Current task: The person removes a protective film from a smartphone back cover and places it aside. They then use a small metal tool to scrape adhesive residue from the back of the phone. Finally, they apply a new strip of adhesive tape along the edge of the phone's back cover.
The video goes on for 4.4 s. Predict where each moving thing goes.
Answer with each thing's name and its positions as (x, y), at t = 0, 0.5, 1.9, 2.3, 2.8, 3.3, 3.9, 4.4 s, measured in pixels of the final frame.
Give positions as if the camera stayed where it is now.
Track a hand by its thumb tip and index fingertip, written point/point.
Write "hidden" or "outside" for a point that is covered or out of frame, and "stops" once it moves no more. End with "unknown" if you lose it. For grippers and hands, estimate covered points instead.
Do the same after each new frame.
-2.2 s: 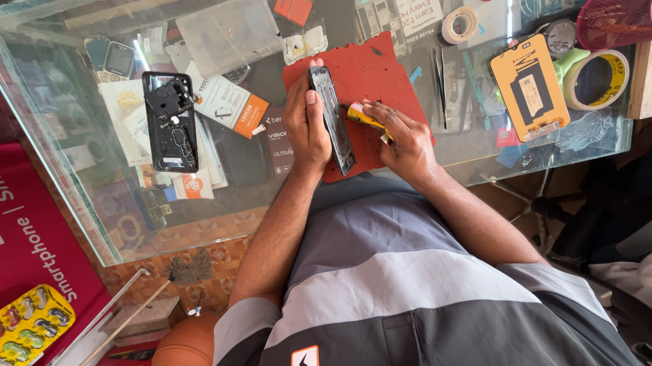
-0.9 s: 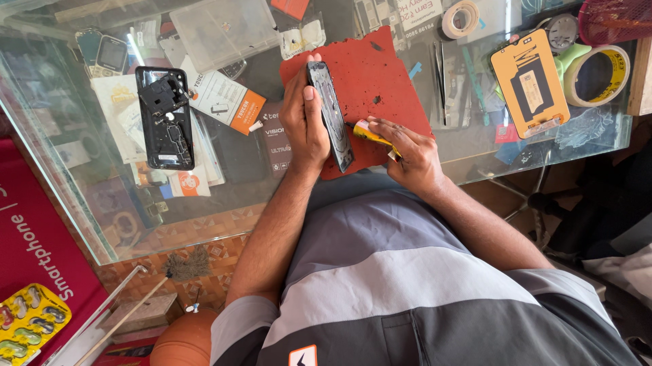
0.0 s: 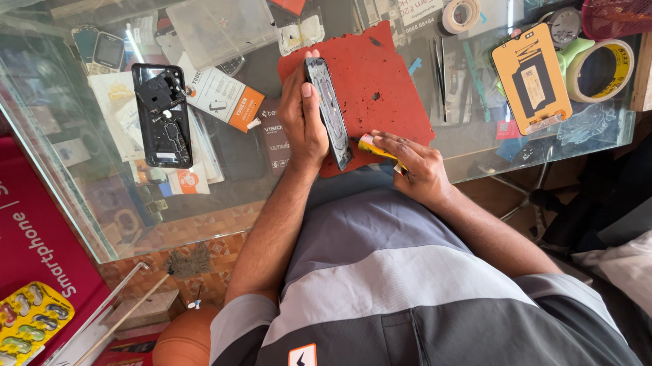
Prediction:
gray smartphone frame: (328, 112) (328, 112) (312, 97) (323, 108) stops
yellow glue tube: (380, 151) (384, 159) (405, 122) (386, 112) (383, 112) (383, 116) (383, 125) (383, 130)
left hand: (307, 84)/(309, 54) (307, 85)/(310, 53) (300, 111)/(276, 102) (318, 124)/(293, 117) stops
right hand: (402, 163)/(377, 137) (406, 171)/(381, 145) (407, 127)/(402, 106) (394, 121)/(387, 95) (398, 127)/(385, 98) (399, 131)/(385, 100) (402, 141)/(385, 109) (400, 143)/(384, 115)

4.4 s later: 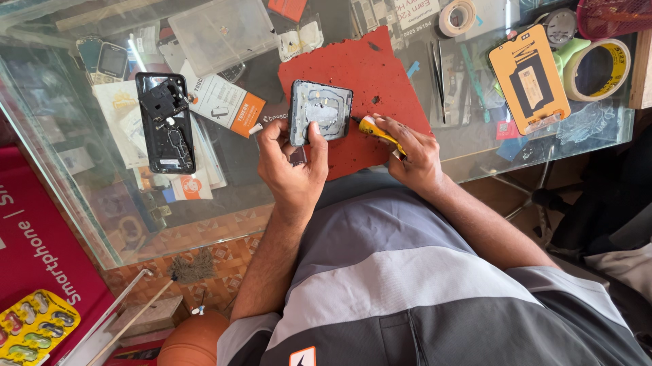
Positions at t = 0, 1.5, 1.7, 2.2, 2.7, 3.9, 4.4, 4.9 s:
gray smartphone frame: (321, 112) (319, 111) (311, 109) (328, 129) (338, 122) (354, 116) (359, 117) (362, 116)
yellow glue tube: (381, 133) (381, 151) (400, 141) (390, 155) (403, 129) (410, 96) (421, 97) (407, 120)
left hand: (317, 126)/(291, 122) (313, 125)/(287, 119) (302, 124)/(268, 113) (257, 124)/(293, 114) (276, 123)/(314, 116) (332, 120)/(336, 112) (343, 105)/(342, 71) (347, 107)/(350, 70)
right hand: (398, 146)/(381, 119) (396, 158)/(377, 137) (400, 146)/(390, 130) (393, 153)/(376, 150) (410, 127)/(392, 123) (418, 91)/(402, 84) (422, 87)/(419, 72) (400, 126)/(369, 60)

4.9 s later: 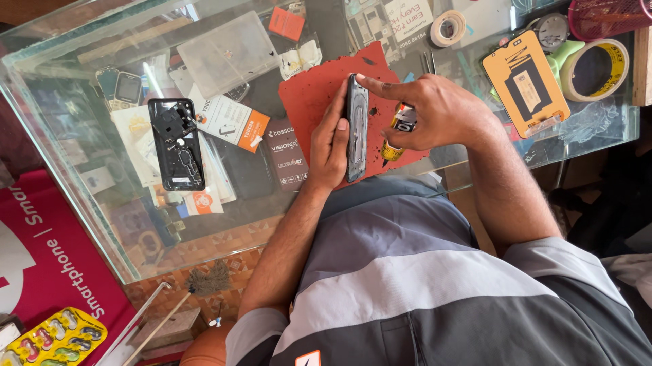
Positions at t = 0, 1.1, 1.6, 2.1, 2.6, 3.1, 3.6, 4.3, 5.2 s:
gray smartphone frame: (357, 128) (354, 127) (346, 123) stops
yellow glue tube: (399, 130) (422, 93) (388, 109) (390, 98) (379, 96) (377, 97) (379, 105) (382, 112) (386, 127)
left hand: (342, 120)/(342, 84) (335, 118)/(338, 85) (330, 116)/(323, 81) stops
right hand: (393, 136)/(359, 74) (427, 101)/(417, 86) (388, 109)/(383, 98) (390, 100)/(388, 80) (382, 99)/(373, 78) (386, 104)/(374, 80) (390, 111)/(375, 85) (397, 123)/(379, 96) (401, 137)/(382, 110)

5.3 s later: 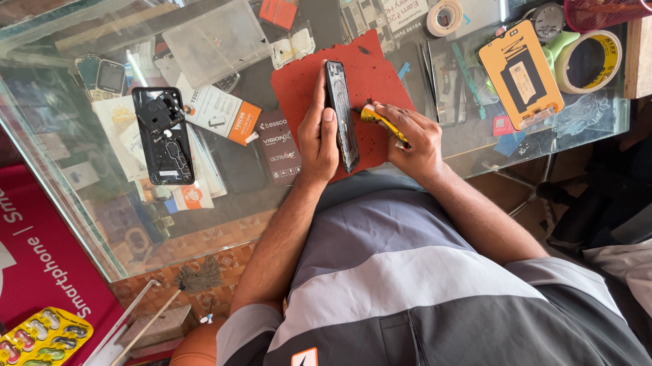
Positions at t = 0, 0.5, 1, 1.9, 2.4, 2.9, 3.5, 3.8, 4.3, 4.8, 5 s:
gray smartphone frame: (341, 116) (342, 115) (341, 116) (343, 116) (343, 115) (338, 117) (333, 114) (332, 114) (332, 115) (325, 116) (325, 119)
yellow glue tube: (384, 123) (387, 132) (388, 141) (392, 155) (394, 160) (408, 156) (397, 155) (396, 152) (397, 155) (406, 109) (400, 104)
left hand: (327, 110)/(320, 72) (326, 110)/(320, 72) (326, 110)/(320, 72) (328, 111)/(321, 72) (327, 111)/(321, 73) (314, 112)/(313, 73) (276, 108)/(306, 75) (277, 108)/(306, 75) (276, 107)/(305, 74) (267, 118)/(300, 77) (262, 133)/(290, 84)
right hand: (399, 132)/(380, 105) (402, 139)/(382, 113) (404, 145)/(383, 123) (406, 157)/(385, 138) (407, 163)/(387, 145) (406, 154)/(397, 142) (399, 153)/(392, 140) (404, 151)/(391, 135) (397, 151)/(393, 139) (386, 137)/(394, 102) (382, 148)/(386, 132)

